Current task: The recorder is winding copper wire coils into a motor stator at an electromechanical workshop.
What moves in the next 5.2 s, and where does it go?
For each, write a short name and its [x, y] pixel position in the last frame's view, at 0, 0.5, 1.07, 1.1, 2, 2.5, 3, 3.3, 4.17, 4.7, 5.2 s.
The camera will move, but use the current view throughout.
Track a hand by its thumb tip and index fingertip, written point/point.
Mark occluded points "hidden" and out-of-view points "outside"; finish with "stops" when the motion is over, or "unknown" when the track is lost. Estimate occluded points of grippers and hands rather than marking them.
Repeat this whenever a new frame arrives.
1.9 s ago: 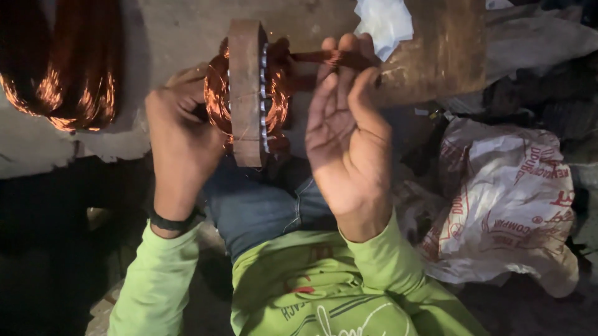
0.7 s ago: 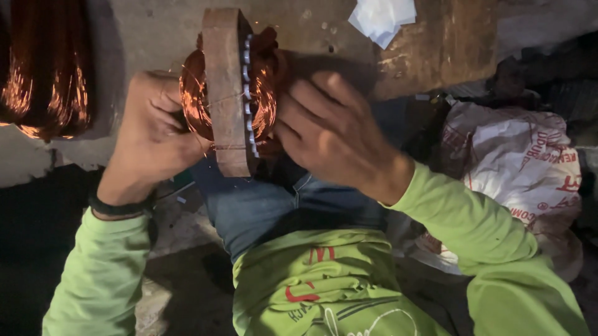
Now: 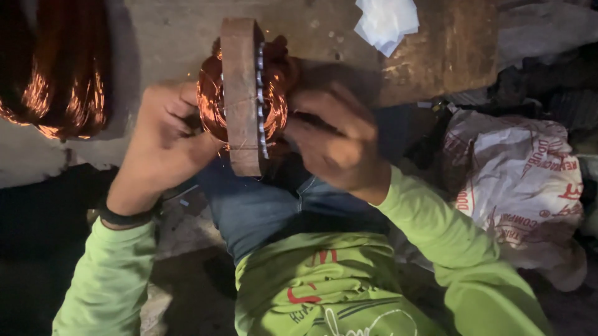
motor stator with copper coils: [243, 96] [235, 96] [226, 96] [223, 95] [232, 106] [232, 100] [231, 98] [235, 99] [231, 103] [239, 102] [230, 98]
left hand: [232, 130]/[241, 126] [218, 141]/[230, 139] [208, 127]/[198, 103] [205, 128]/[197, 104] [188, 126]/[182, 123] [239, 126]/[240, 117] [231, 98]/[221, 87] [241, 110]/[231, 86] [187, 120]/[196, 43] [216, 110]/[226, 105] [196, 144]/[181, 129]
right hand: [297, 129]/[280, 119] [289, 136]/[271, 120] [288, 121]/[279, 102] [286, 119]/[276, 100] [298, 105]/[287, 105] [294, 117]/[287, 100] [285, 107]/[287, 93] [287, 107]/[291, 96] [291, 122]/[292, 112] [289, 127]/[293, 114] [285, 118]/[289, 112]

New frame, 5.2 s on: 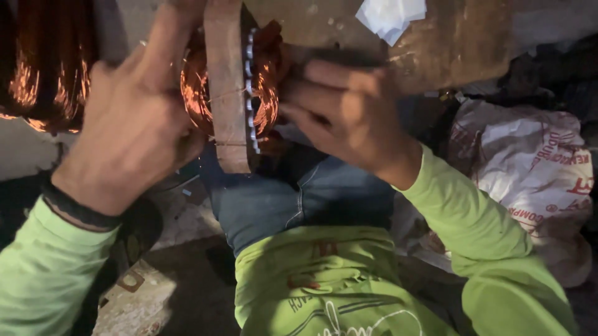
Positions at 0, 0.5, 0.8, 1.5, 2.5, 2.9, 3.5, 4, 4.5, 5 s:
motor stator with copper coils: [229, 86] [238, 93] [224, 94] [235, 94] [232, 87] [235, 86] [251, 83] [258, 82] stops
small white insulation paper piece: hidden hidden hidden hidden hidden [413, 88] [423, 83] [317, 113] [280, 93] hidden
left hand: [194, 134]/[178, 118] [234, 108]/[234, 87] [192, 144]/[183, 123] [221, 122]/[233, 91] [267, 144]/[245, 118] [255, 152]/[224, 123] [258, 145]/[223, 118] [266, 147]/[241, 100] [268, 146]/[239, 99] [255, 146]/[231, 102]
right hand: [286, 108]/[290, 101] [293, 111]/[292, 102] [288, 102]/[290, 92] [286, 110]/[288, 96] [410, 67]/[419, 23] [421, 84]/[420, 85] [435, 84]/[431, 70] [332, 112]/[329, 99] [301, 110]/[291, 87] [297, 107]/[294, 87]

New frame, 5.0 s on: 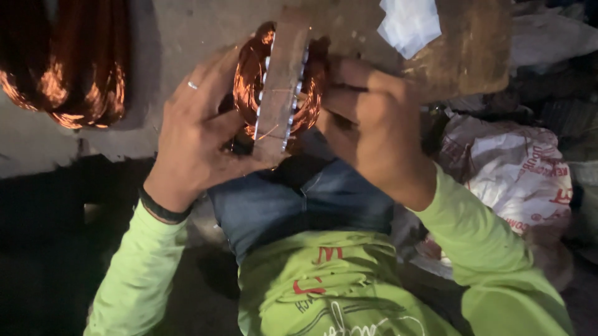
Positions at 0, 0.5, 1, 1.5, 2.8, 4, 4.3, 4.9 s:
motor stator with copper coils: [280, 86] [282, 89] [274, 87] [265, 88] [267, 72] [267, 76] [270, 75] [275, 75]
left hand: [272, 148]/[253, 105] [284, 144]/[261, 102] [252, 159]/[242, 113] [258, 158]/[239, 113] [298, 65]/outside [306, 65]/[282, 27] [319, 59]/[312, 28] [305, 60]/[328, 36]
right hand: [318, 112]/[317, 94] [327, 110]/[326, 98] [313, 108]/[317, 104] [303, 114]/[301, 109] [315, 192]/[281, 126] [314, 114]/[299, 102] [286, 121]/[278, 103] [293, 127]/[289, 106]

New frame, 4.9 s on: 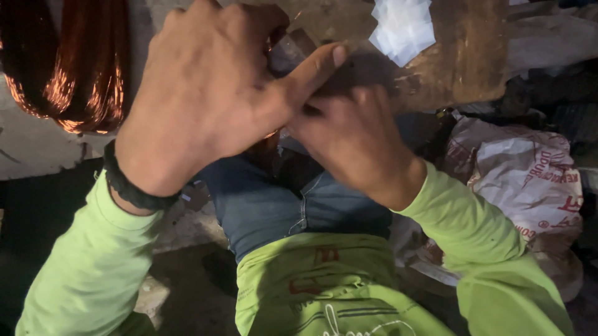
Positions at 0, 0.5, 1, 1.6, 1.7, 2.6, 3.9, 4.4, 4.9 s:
motor stator with copper coils: [268, 79] [266, 78] [261, 88] [260, 78] [263, 96] [275, 88] [269, 87] [269, 81] [273, 85]
left hand: [295, 64]/[317, 40] [311, 65]/[318, 34] [335, 86]/[278, 21] [346, 183]/[192, 111] [344, 170]/[195, 83] [251, 147]/[247, 105] [250, 93]/[250, 76] [253, 83]/[251, 78] [272, 128]/[298, 81]
right hand: [288, 130]/[285, 109] [277, 134]/[277, 114] [326, 145]/[326, 133] [311, 148]/[326, 66] [300, 190]/[330, 124] [343, 98]/[315, 94] [317, 96]/[306, 85] [329, 116]/[317, 115] [330, 108]/[321, 110]

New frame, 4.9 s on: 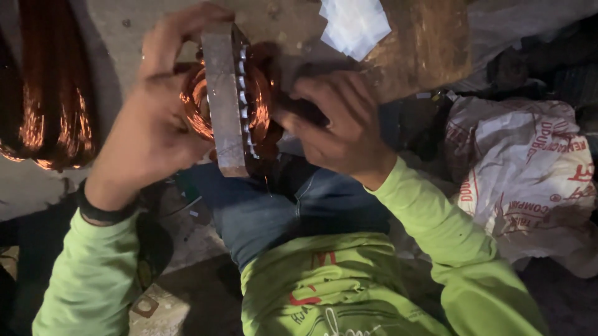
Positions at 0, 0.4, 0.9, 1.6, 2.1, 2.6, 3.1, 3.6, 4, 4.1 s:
motor stator with copper coils: [226, 98] [223, 97] [219, 99] [210, 98] [223, 97] [202, 98] [209, 102] [202, 103] [206, 108] [215, 106]
left hand: [229, 140]/[243, 92] [203, 119]/[222, 93] [206, 104]/[215, 82] [213, 120]/[209, 81] [218, 128]/[213, 98] [209, 115]/[203, 85] [182, 147]/[166, 123] [182, 142]/[170, 130] [201, 145]/[192, 110] [187, 152]/[180, 128]
right hand: [292, 112]/[283, 114] [290, 109]/[273, 111] [277, 105]/[263, 103] [268, 108]/[269, 92] [273, 103]/[271, 96] [273, 103]/[274, 95] [268, 111]/[264, 100] [282, 112]/[277, 101] [269, 124]/[277, 106] [275, 121]/[274, 111]

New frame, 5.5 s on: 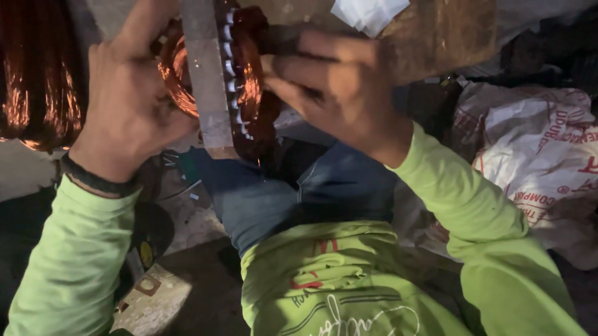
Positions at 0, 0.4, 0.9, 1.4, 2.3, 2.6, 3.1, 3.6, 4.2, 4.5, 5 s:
motor stator with copper coils: [210, 73] [216, 77] [225, 72] [212, 71] [235, 72] [222, 68] [227, 72] [233, 72] [244, 72] [252, 74] [253, 76]
left hand: [206, 86]/[194, 54] [211, 95]/[203, 71] [189, 112]/[193, 86] [183, 109]/[175, 92] [192, 113]/[182, 114] [201, 146]/[192, 141] [240, 142]/[218, 106] [243, 140]/[218, 104] [255, 139]/[232, 83] [257, 146]/[230, 91] [250, 157]/[221, 107]
right hand: [271, 79]/[265, 61] [270, 95]/[275, 79] [278, 90]/[274, 76] [277, 89]/[272, 74] [295, 95]/[288, 84] [313, 106]/[290, 81] outside/[449, 331] [411, 303]/[399, 299] [286, 96]/[287, 81] [279, 100]/[295, 90] [293, 98]/[297, 89]

